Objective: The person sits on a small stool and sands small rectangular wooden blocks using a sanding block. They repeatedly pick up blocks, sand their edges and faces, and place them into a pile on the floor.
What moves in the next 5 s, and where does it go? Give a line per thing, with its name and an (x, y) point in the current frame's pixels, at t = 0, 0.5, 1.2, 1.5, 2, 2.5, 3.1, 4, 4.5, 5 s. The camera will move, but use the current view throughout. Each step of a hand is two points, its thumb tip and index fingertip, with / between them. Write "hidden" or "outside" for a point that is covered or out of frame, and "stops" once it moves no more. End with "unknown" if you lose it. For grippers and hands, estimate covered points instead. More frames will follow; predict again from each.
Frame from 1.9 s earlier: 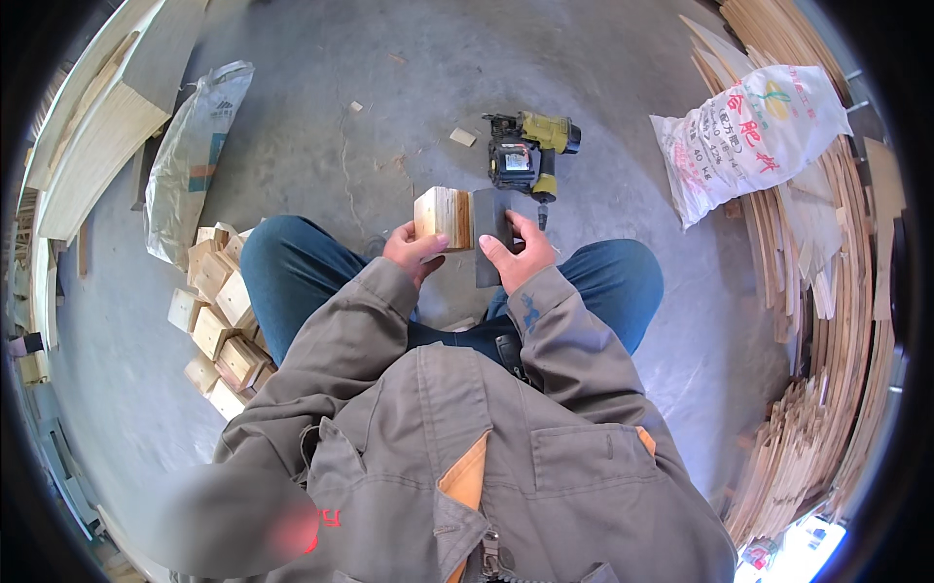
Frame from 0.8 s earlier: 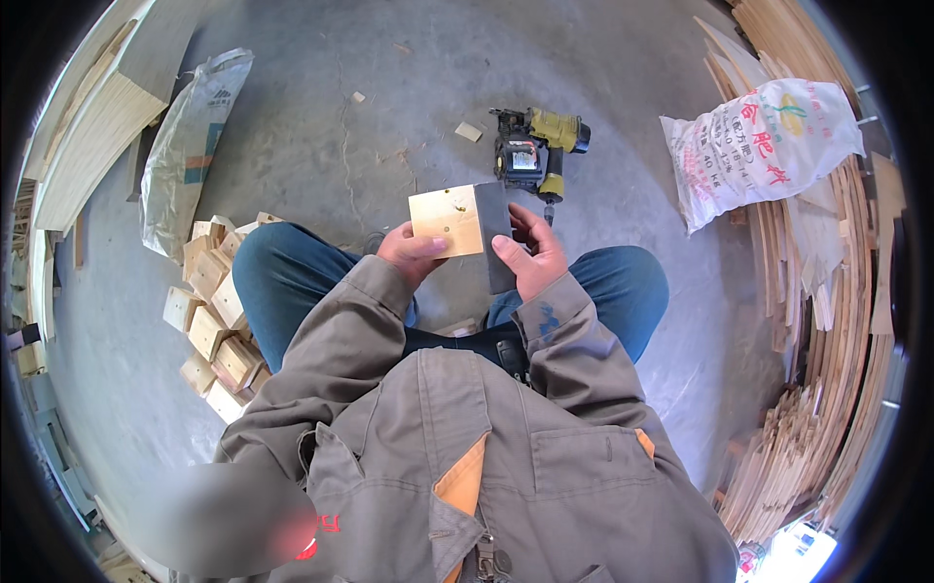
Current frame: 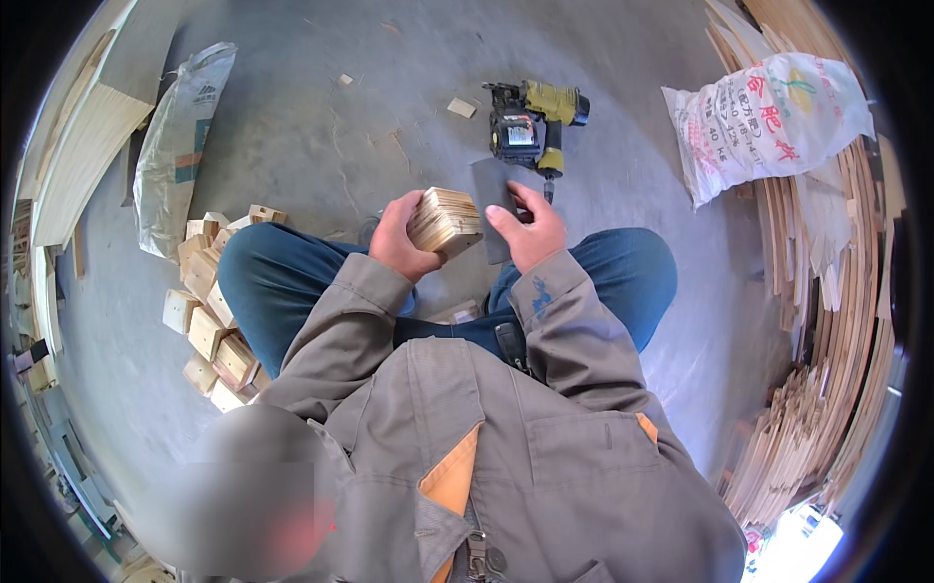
laminated wooden block: (444, 223) (442, 228) (444, 225) (442, 219) (432, 220) (411, 200) (427, 216) (430, 220) (437, 227) (446, 230)
dark gray sanding block: (495, 208) (481, 219) (496, 216) (526, 198) (513, 199) (509, 202) (498, 203) (472, 217) (476, 226) (488, 230)
left hand: (441, 255)/(422, 195) (441, 260)/(432, 200) (438, 259)/(417, 196) (437, 258)/(414, 189) (417, 259)/(431, 191) (372, 215)/(408, 180) (417, 232)/(418, 197) (438, 256)/(424, 211) (442, 248)/(426, 196) (443, 258)/(434, 214)
right hand: (492, 213)/(508, 187) (477, 225)/(489, 198) (494, 221)/(511, 194) (525, 198)/(542, 180) (513, 201)/(529, 180) (509, 202)/(526, 181) (499, 208)/(514, 182) (468, 236)/(481, 202) (477, 241)/(488, 201) (484, 241)/(497, 213)

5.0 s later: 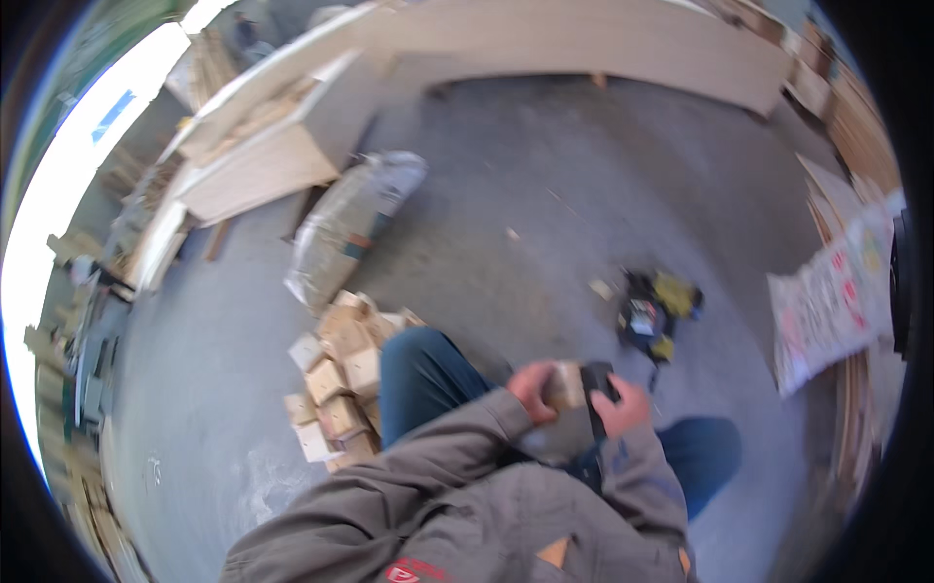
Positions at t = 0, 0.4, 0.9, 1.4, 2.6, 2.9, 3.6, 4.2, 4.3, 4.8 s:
laminated wooden block: (565, 386) (556, 379) (550, 373) (555, 380) (560, 395) (556, 387) (554, 380) (564, 382) (559, 377) (566, 373)
dark gray sanding block: (597, 394) (597, 389) (583, 390) (597, 383) (586, 388) (590, 387) (591, 388) (609, 388) (602, 388) (617, 386)
left hand: (556, 408)/(560, 371) (549, 405)/(547, 357) (551, 403)/(544, 355) (552, 406)/(549, 356) (558, 414)/(565, 368) (555, 409)/(558, 365) (554, 406)/(551, 358) (555, 409)/(551, 358) (559, 406)/(552, 355) (557, 398)/(548, 349)

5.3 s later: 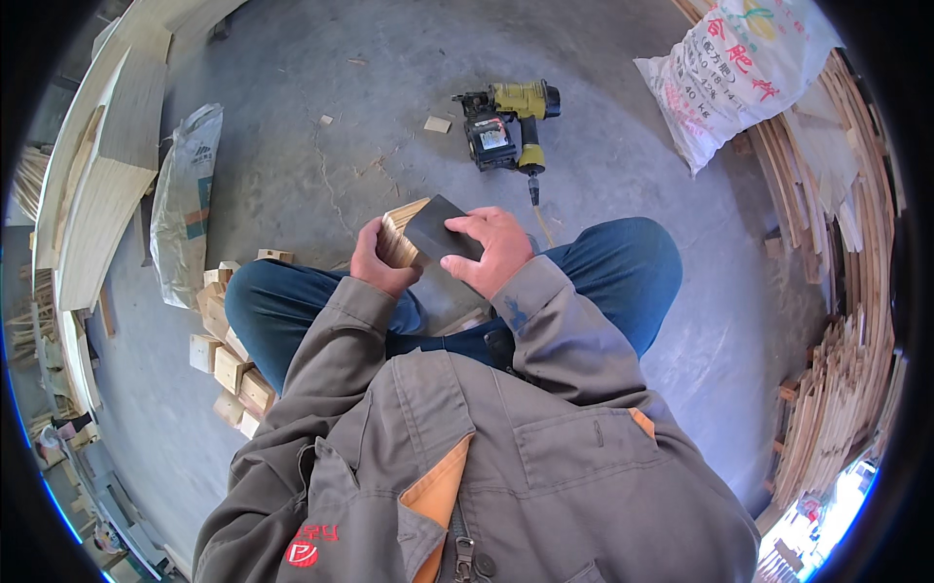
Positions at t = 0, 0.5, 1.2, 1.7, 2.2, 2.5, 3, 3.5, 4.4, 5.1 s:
laminated wooden block: (401, 235) (409, 240) (406, 233) (400, 232) (397, 228) (404, 230) (400, 230) (398, 232) (395, 218) (392, 218)
dark gray sanding block: (442, 238) (452, 229) (487, 210) (446, 223) (450, 212) (465, 222) (453, 221) (445, 218) (449, 215) (442, 225)
left hand: (421, 264)/(388, 218) (424, 269)/(393, 219) (389, 244)/(392, 222) (377, 238)/(395, 219) (370, 234)/(396, 213) (374, 238)/(401, 213) (370, 238)/(396, 215) (373, 239)/(396, 218) (371, 226)/(391, 208) (378, 222)/(395, 215)
right hand: (451, 259)/(456, 221) (455, 251)/(462, 217) (483, 222)/(503, 193) (445, 225)/(454, 197) (450, 220)/(465, 185) (459, 220)/(476, 199) (449, 223)/(464, 197) (444, 221)/(458, 194) (447, 218)/(463, 190) (440, 239)/(453, 202)

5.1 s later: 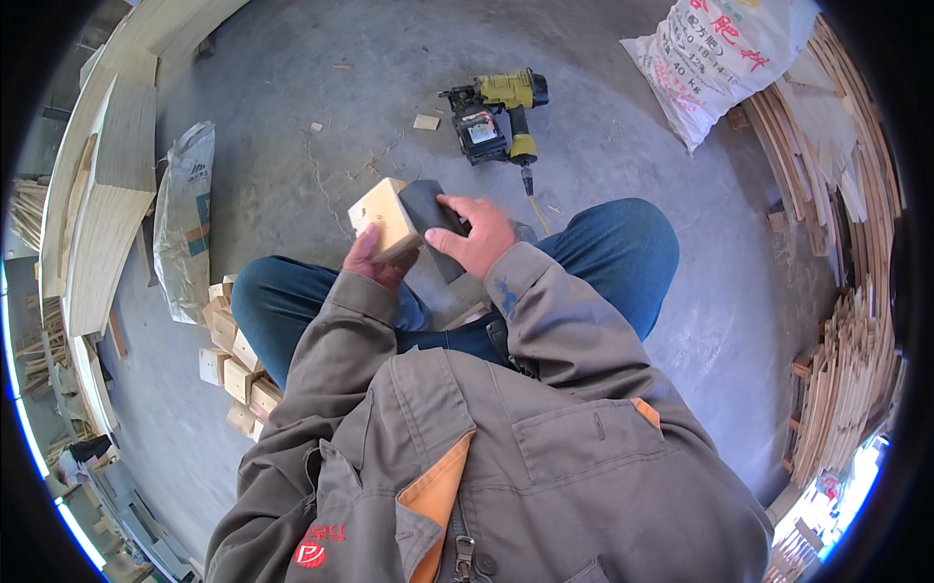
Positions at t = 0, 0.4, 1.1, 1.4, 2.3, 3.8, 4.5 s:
laminated wooden block: (384, 220) (371, 215) (379, 219) (413, 232) (406, 229) (380, 216) (358, 212)
dark gray sanding block: (432, 223) (445, 218) (422, 228) (462, 200) (439, 202) (467, 201) (452, 212)
left hand: (369, 225)/(387, 216) (343, 223)/(366, 213) (358, 225)/(385, 216) (378, 234)/(408, 223) (372, 231)/(402, 223) (354, 221)/(390, 219) (343, 219)/(376, 219)
right hand: (430, 237)/(443, 199) (440, 230)/(457, 193) (428, 248)/(433, 205) (452, 211)/(468, 175) (438, 226)/(450, 184) (459, 211)/(484, 176) (459, 235)/(461, 192)

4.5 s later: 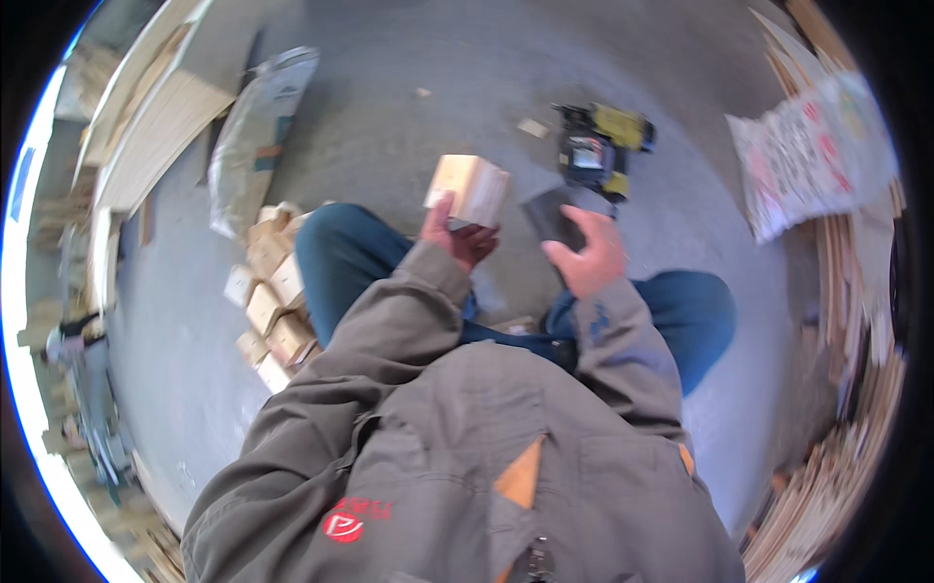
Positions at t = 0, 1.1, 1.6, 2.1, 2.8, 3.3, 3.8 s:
laminated wooden block: (467, 191) (290, 340) (326, 320) (311, 331) (315, 319) stops
left hand: (444, 192)/(469, 202) (299, 351)/(293, 341) (329, 326)/(311, 307) (317, 332)/(289, 314) (343, 345)/(307, 302) (329, 341)/(293, 306) (322, 314)/(286, 286)

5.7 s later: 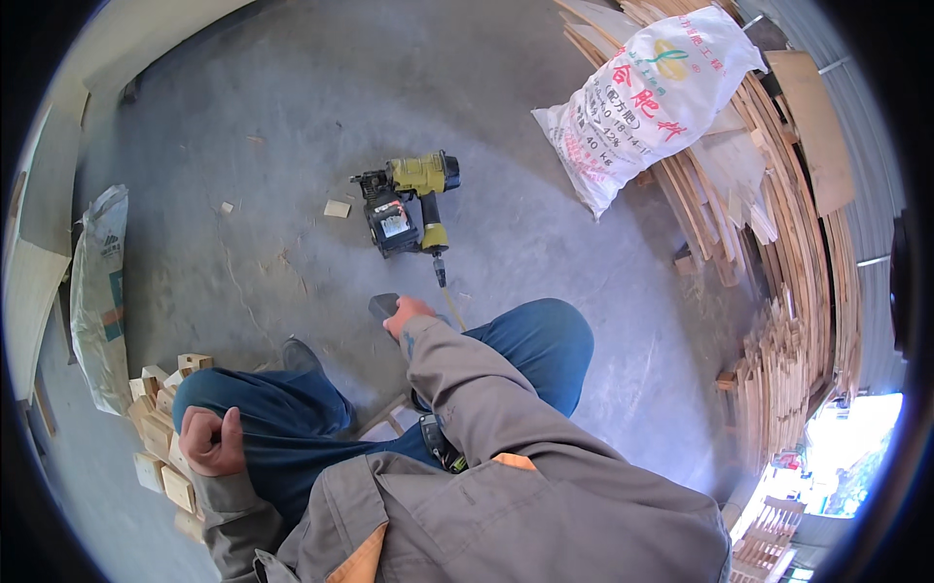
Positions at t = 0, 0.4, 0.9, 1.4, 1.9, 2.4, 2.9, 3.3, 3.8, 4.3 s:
dark gray sanding block: (385, 309) (387, 306) (392, 306) (405, 312) (405, 320) stops
left hand: (231, 411)/(221, 434) (222, 411)/(215, 433) (218, 411)/(213, 431) (222, 408)/(215, 428) (221, 409)/(214, 430) (220, 407)/(213, 428) (236, 385)/(226, 402) (260, 356)/(249, 378) (245, 373)/(233, 384) (269, 357)/(255, 369)
right hand: (386, 323)/(402, 304) (385, 319)/(403, 306) (391, 316)/(406, 308) (409, 307)/(415, 302) (419, 256)/(434, 242) (565, 205)/(596, 184) (711, 67)/(754, 49) (710, 47)/(736, 38) (680, 97)/(677, 87) (683, 113)/(674, 103)

